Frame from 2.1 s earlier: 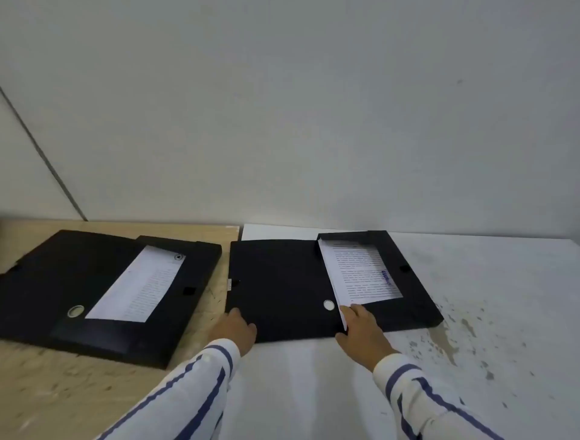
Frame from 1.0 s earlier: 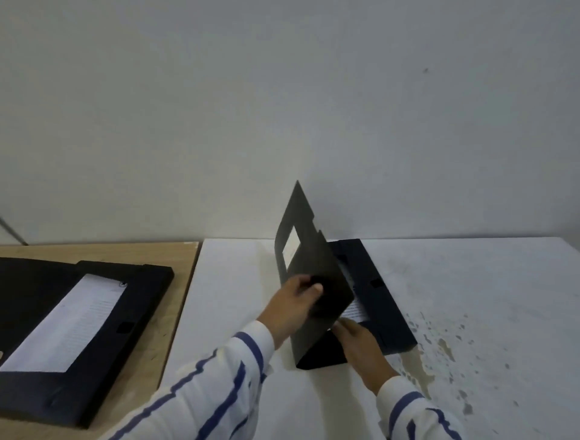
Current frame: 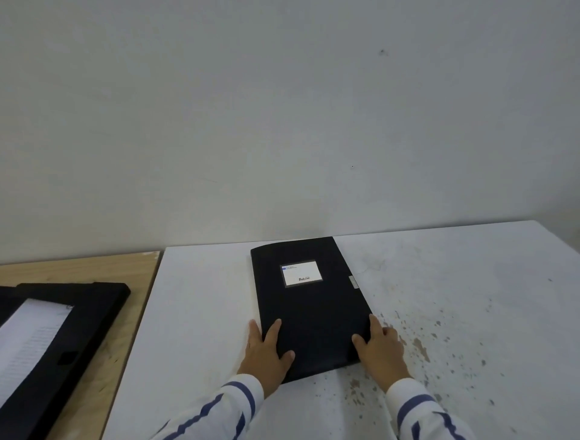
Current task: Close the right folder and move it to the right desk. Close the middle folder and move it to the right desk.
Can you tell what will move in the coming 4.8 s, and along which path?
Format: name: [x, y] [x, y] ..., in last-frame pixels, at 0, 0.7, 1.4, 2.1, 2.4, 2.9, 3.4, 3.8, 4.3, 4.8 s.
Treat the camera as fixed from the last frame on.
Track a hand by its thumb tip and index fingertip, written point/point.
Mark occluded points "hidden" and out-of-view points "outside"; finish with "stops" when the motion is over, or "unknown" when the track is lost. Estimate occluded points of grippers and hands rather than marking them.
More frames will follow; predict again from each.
black box folder: [313, 304] [330, 286] [334, 284] [314, 277] stops
black box folder: [43, 345] [43, 345] [43, 345] [43, 345] [43, 345] [58, 346] [50, 345] [67, 344] [77, 348] [80, 351]
left hand: [293, 347]/[277, 316] [313, 318]/[295, 291] [262, 326]/[244, 303] [68, 379]/[57, 350] outside outside outside outside outside outside
right hand: [354, 331]/[372, 315] [371, 315]/[390, 301] [283, 328]/[290, 305] [85, 382]/[98, 345] outside outside outside outside outside/[12, 332] [6, 426]/[57, 381]

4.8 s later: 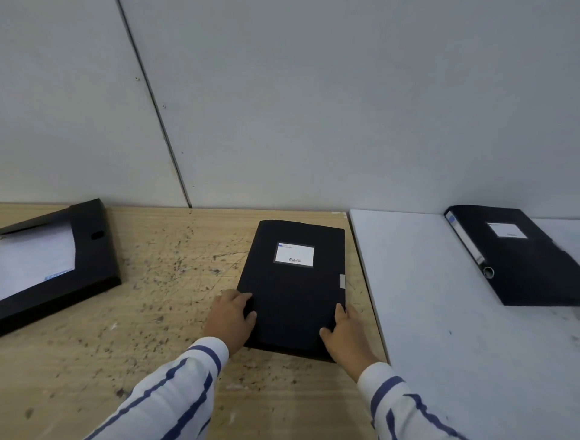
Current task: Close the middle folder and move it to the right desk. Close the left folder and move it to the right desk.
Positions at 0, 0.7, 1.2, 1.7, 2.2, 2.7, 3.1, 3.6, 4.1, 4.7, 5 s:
black box folder: [294, 286] [337, 265] [413, 256] [418, 256] [419, 253] [430, 252] stops
black box folder: [50, 263] [50, 263] [50, 263] [50, 263] [50, 263] [50, 263] [50, 263] [50, 263] [50, 263] outside outside
left hand: [254, 309]/[248, 290] [318, 291]/[304, 274] [412, 275]/[396, 263] [422, 274]/[401, 262] [418, 271]/[389, 256] [358, 277]/[334, 258] [242, 320]/[217, 297] [29, 389]/outside outside outside outside
right hand: [321, 323]/[338, 298] [388, 309]/[394, 279] [475, 283]/[472, 261] [478, 279]/[476, 259] [467, 273]/[467, 253] [384, 282]/[375, 261] [264, 324]/[257, 293] [64, 382]/[57, 342] [15, 336]/[2, 312] [51, 318]/[31, 294] [50, 319]/[31, 294]

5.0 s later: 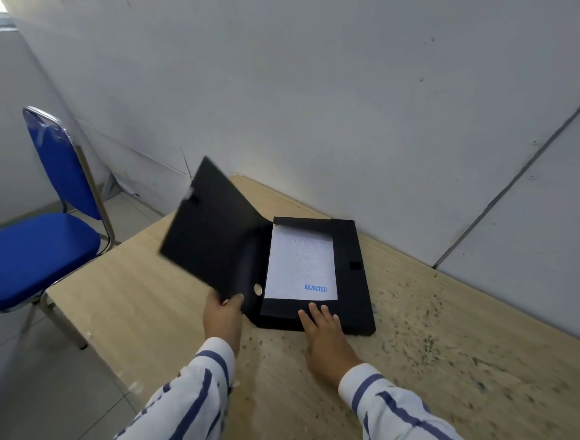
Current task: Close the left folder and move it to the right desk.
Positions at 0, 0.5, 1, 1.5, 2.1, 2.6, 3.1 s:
black box folder: [276, 263] [319, 263] [315, 271] [324, 278] [462, 343] outside outside
left hand: [239, 297]/[234, 284] [293, 308]/[305, 284] [297, 306]/[293, 292] [292, 309]/[284, 289] [444, 384]/[434, 343] outside outside
right hand: [310, 340]/[301, 304] [376, 286]/[360, 281] [356, 317]/[371, 297] [365, 334]/[371, 312] outside/[556, 433] outside outside

